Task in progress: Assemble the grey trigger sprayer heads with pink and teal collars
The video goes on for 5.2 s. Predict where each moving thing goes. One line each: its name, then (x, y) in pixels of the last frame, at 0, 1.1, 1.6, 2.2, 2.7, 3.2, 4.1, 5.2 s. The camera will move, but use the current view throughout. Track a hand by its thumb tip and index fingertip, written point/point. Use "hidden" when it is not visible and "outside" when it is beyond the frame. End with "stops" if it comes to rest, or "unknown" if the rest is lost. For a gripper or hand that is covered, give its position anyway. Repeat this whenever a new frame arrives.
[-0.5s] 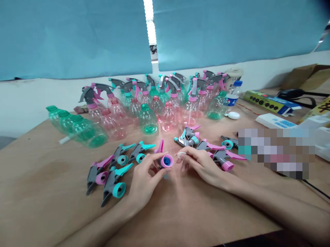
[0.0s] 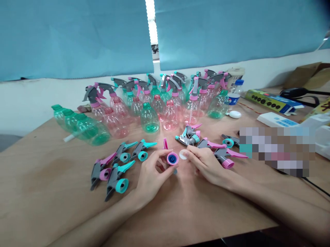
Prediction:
grey sprayer head with pink collar: (171, 158) (176, 158) (176, 160) (176, 161) (178, 160) (177, 160) (127, 163) (105, 159)
small white gasket ring: (183, 154) (178, 159) (179, 160) (180, 161) (180, 161) (165, 162) (131, 164) hidden
left hand: (174, 165)/(173, 155) (179, 164)/(181, 155) (180, 165)/(183, 155) (181, 166)/(184, 155) (182, 165)/(185, 154) (179, 164)/(185, 153) (127, 171)/(133, 156) (164, 164)/(164, 151)
right hand: (183, 152)/(192, 164) (184, 162)/(182, 160) (186, 163)/(183, 159) (183, 164)/(182, 162) (183, 163)/(184, 161) (182, 160)/(181, 162) (182, 168)/(179, 162) (215, 163)/(211, 143)

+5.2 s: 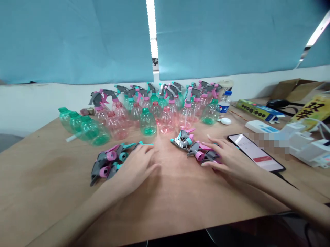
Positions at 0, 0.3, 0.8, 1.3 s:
grey sprayer head with pink collar: (196, 150) (196, 150) (189, 153) (189, 168)
grey sprayer head with pink collar: (210, 157) (209, 156) (202, 158) (201, 161)
left hand: (160, 163)/(160, 152) (186, 154)/(183, 141) (190, 150)/(183, 135) (188, 170)/(196, 167)
right hand: (205, 163)/(202, 146) (202, 162)/(205, 141) (196, 165)/(189, 143) (185, 148)/(177, 139)

